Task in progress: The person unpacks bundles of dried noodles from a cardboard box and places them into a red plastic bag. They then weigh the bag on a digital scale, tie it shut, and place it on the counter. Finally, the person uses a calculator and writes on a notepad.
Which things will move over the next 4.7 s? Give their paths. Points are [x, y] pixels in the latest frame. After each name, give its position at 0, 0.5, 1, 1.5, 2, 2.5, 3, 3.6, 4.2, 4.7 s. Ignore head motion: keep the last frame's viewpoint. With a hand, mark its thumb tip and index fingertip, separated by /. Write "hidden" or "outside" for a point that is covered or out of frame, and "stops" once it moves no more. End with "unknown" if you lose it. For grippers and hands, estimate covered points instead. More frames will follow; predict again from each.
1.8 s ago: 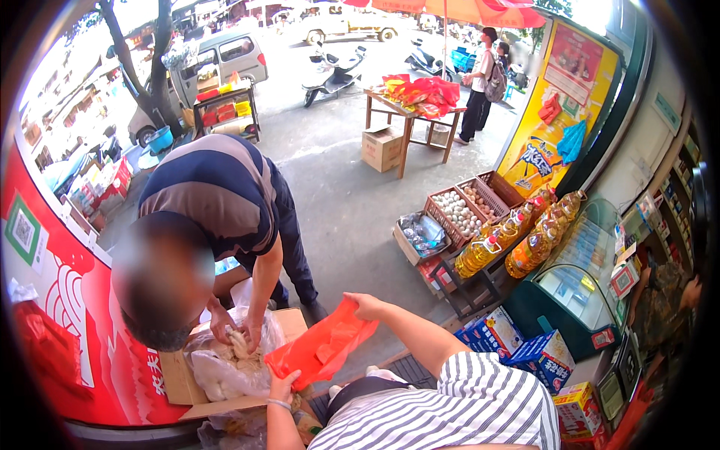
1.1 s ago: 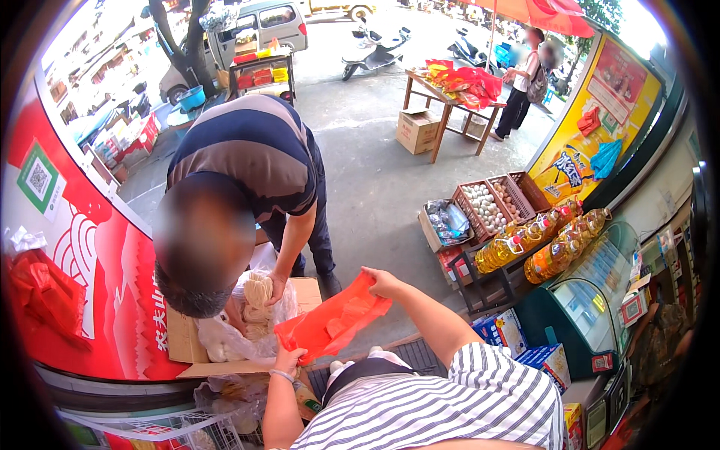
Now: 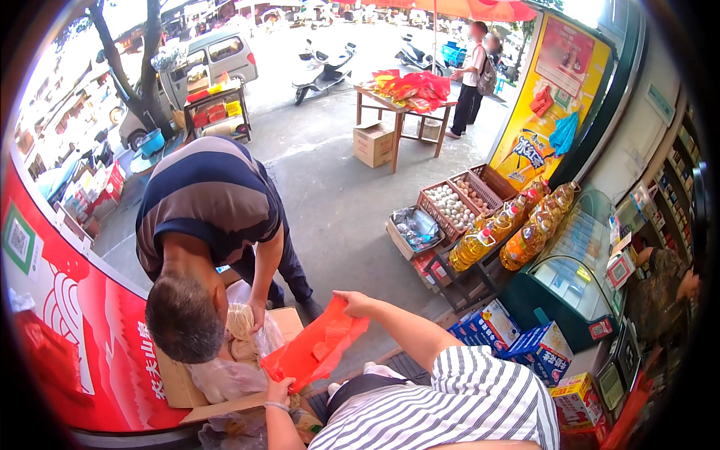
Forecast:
red plastic bag: [317, 346] [316, 347] [318, 345] [330, 345] [315, 345] [310, 349] [311, 351] [330, 338] [322, 344] [323, 345]
left hand: [293, 380]/[272, 362] [292, 379]/[270, 361] [292, 375]/[273, 357] [290, 371]/[276, 353] [290, 377]/[261, 353] [290, 381]/[256, 358] [300, 385]/[265, 364] [317, 377]/[283, 351] [306, 380]/[272, 355] [309, 379]/[273, 357]
right hand: [347, 312]/[331, 291] [348, 310]/[333, 292] [354, 309]/[340, 289] [356, 309]/[339, 291] [355, 310]/[339, 293] [353, 313]/[335, 297] [355, 311]/[338, 295] [372, 304]/[355, 286] stops

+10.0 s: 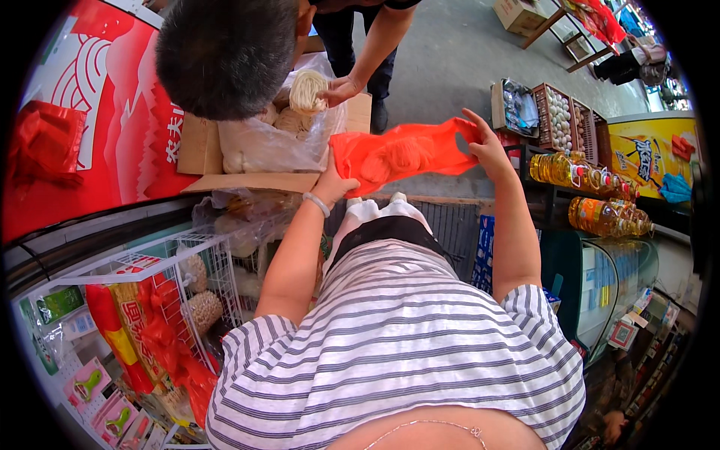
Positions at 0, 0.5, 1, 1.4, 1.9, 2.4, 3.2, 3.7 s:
red plastic bag: [401, 155] [397, 157] [393, 154] [395, 145] [397, 144] [412, 145] [406, 142] [414, 151]
left hand: [358, 184]/[337, 142] [355, 187]/[334, 145] [349, 189]/[328, 151] [350, 178]/[334, 146] [350, 172]/[336, 144] [363, 168]/[348, 133] [368, 168]/[348, 131] [368, 177]/[347, 144]
right hand: [472, 150]/[463, 112] [471, 155]/[461, 115] [462, 155]/[456, 119] [455, 149]/[452, 117] [451, 143]/[445, 113] [467, 148]/[460, 119] [477, 144]/[469, 117] [478, 146]/[470, 116]

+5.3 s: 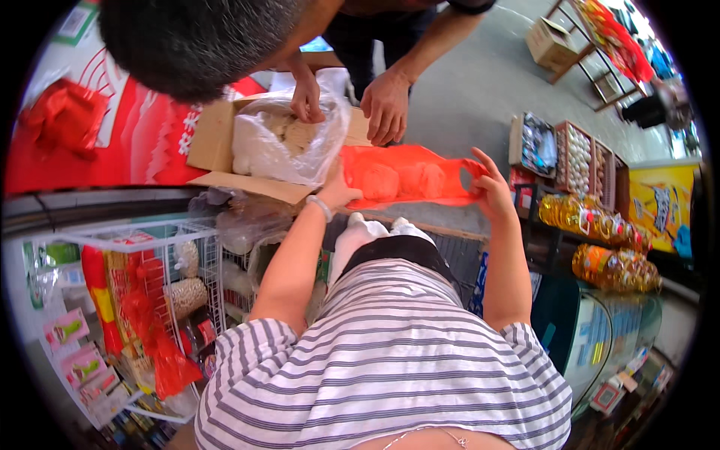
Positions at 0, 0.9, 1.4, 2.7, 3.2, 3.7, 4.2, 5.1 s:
red plastic bag: [405, 178] [411, 177] [417, 180] [412, 181] [421, 181] [413, 175] [405, 184] [414, 192]
left hand: [355, 193]/[342, 153] [365, 196]/[348, 152] [371, 195]/[357, 154] [368, 193]/[349, 154] [356, 197]/[344, 156] [354, 195]/[338, 152] [355, 205]/[345, 161] [365, 206]/[362, 168]
right hand: [476, 183]/[472, 150] [482, 183]/[478, 151] [491, 184]/[487, 151] [486, 179]/[480, 148] [481, 187]/[474, 154] [480, 191]/[472, 156] [480, 192]/[473, 158] [483, 202]/[480, 167]

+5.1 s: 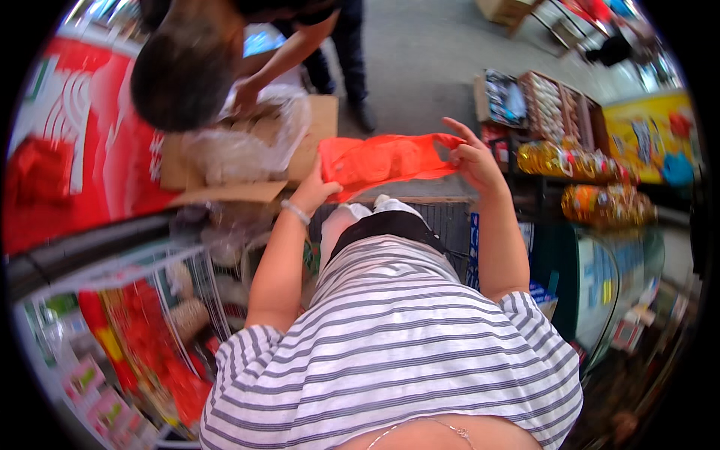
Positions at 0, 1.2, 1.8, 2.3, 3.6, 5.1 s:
red plastic bag: [385, 161] [578, 440] [577, 427] [574, 424] [540, 412] [383, 177]

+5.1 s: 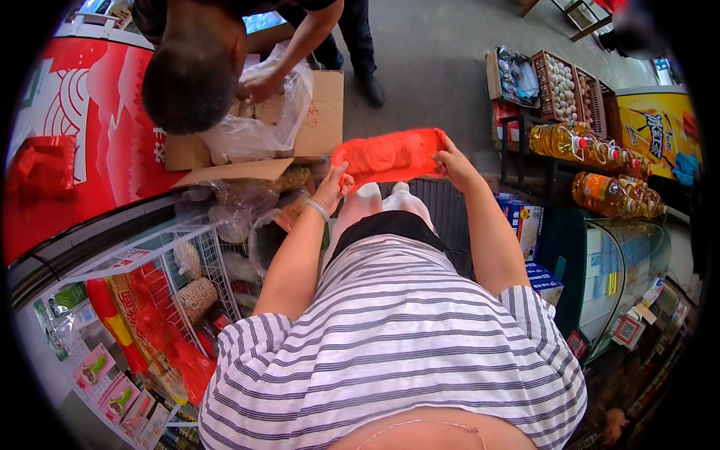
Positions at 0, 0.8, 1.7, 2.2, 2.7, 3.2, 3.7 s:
red plastic bag: [389, 155] [373, 150] [373, 158] stops
left hand: [343, 161]/[349, 170] [315, 142]/[328, 147] [319, 149]/[330, 152] [321, 150]/[335, 160] [324, 151]/[338, 169] [323, 153]/[341, 168] [322, 155]/[339, 174]
right hand: [434, 156]/[433, 132] [420, 146]/[416, 126] [420, 154]/[417, 132] [423, 157]/[417, 134] stops

